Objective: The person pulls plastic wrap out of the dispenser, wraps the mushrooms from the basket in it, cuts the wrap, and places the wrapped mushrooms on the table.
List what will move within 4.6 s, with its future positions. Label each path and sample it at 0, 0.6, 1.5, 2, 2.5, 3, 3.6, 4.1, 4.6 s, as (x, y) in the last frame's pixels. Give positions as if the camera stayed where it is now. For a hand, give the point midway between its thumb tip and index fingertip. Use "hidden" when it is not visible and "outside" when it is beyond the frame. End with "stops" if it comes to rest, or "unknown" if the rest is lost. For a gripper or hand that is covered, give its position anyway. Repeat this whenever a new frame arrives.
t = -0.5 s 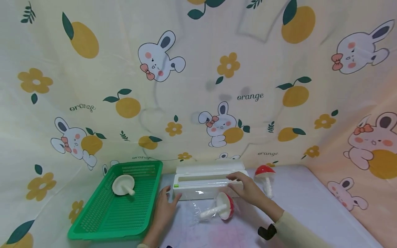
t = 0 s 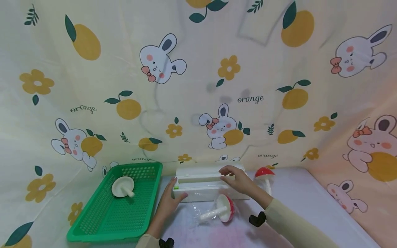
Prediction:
right hand: (223, 176) (216, 173) (195, 180) (188, 184) (185, 186) (183, 188) (182, 188) (182, 188) (185, 188)

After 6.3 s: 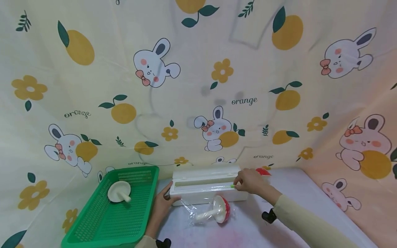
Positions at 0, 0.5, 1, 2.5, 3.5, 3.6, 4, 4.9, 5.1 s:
clear plastic wrap sheet: (203, 209) (203, 209) (203, 209) (214, 204) (218, 208) (218, 208) (219, 205) (215, 205) (215, 204)
green sliding cutter tab: (233, 186) (241, 186) (243, 184) stops
left hand: (180, 188) (179, 188) (180, 188) (196, 208) (208, 222) (208, 222) (208, 212) (209, 209) (208, 207)
right hand: (238, 187) (247, 186) (247, 186) (239, 210) (232, 211) (232, 209) (228, 205) stops

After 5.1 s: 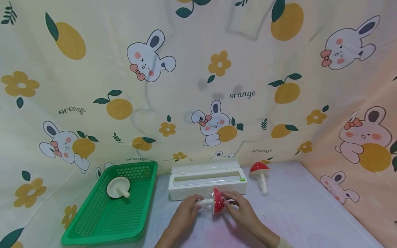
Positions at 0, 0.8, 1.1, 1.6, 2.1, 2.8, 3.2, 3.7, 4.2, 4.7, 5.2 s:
left hand: (206, 202) (206, 204) (206, 208) (205, 204) (208, 203) (204, 201) (205, 199) (206, 203) (209, 207) (210, 215) (212, 213)
right hand: (226, 198) (231, 197) (233, 195) (230, 195) (231, 197) (226, 198) (225, 198) (227, 197) (226, 199) (225, 197) (230, 189)

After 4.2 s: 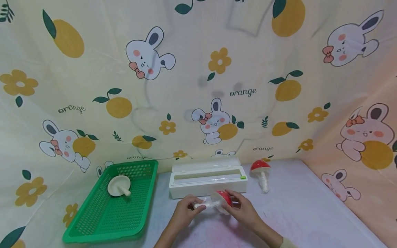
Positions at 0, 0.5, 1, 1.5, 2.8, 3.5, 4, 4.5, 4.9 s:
red-capped toy mushroom: (218, 202) (217, 202) (217, 197) (221, 193) (268, 174) (283, 171) (283, 173) (282, 169) (287, 174)
clear plastic wrap sheet: (210, 204) (212, 206) (213, 203) (217, 200) (270, 177) (283, 173) (283, 175) (282, 171) (290, 177)
left hand: (209, 205) (211, 213) (212, 212) (216, 208) (182, 179) stops
right hand: (226, 197) (226, 195) (231, 188) (232, 189) (275, 171) (289, 168) (290, 169) (276, 164) (251, 167)

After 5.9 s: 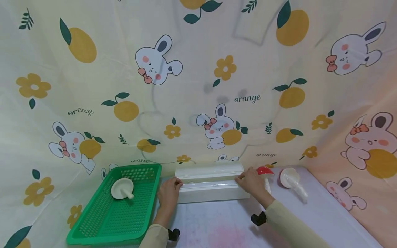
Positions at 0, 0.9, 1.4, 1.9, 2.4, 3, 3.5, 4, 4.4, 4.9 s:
clear plastic wrap sheet: (210, 184) (209, 184) (209, 184) (208, 184) (208, 183) (208, 182) (208, 180) (208, 176) (210, 176) (209, 172)
left hand: (186, 184) (185, 184) (185, 184) (185, 184) (185, 184) (184, 180) (185, 175) (184, 171) (184, 167) (183, 163)
right hand: (240, 181) (238, 180) (239, 179) (235, 180) (236, 179) (236, 176) (237, 176) (238, 173) (241, 172) (242, 163)

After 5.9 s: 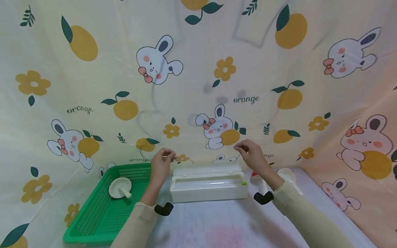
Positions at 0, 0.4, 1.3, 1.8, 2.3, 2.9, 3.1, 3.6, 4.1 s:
clear plastic wrap sheet: (206, 167) (207, 163) (207, 161) (207, 169) (207, 183) (211, 207) (212, 213) (212, 218) (213, 221)
left hand: (178, 152) (177, 148) (176, 145) (173, 158) (174, 179) (182, 212) (183, 227) (183, 246) (186, 243)
right hand: (239, 148) (240, 143) (241, 138) (245, 153) (248, 187) (254, 219) (255, 231) (252, 247) (250, 245)

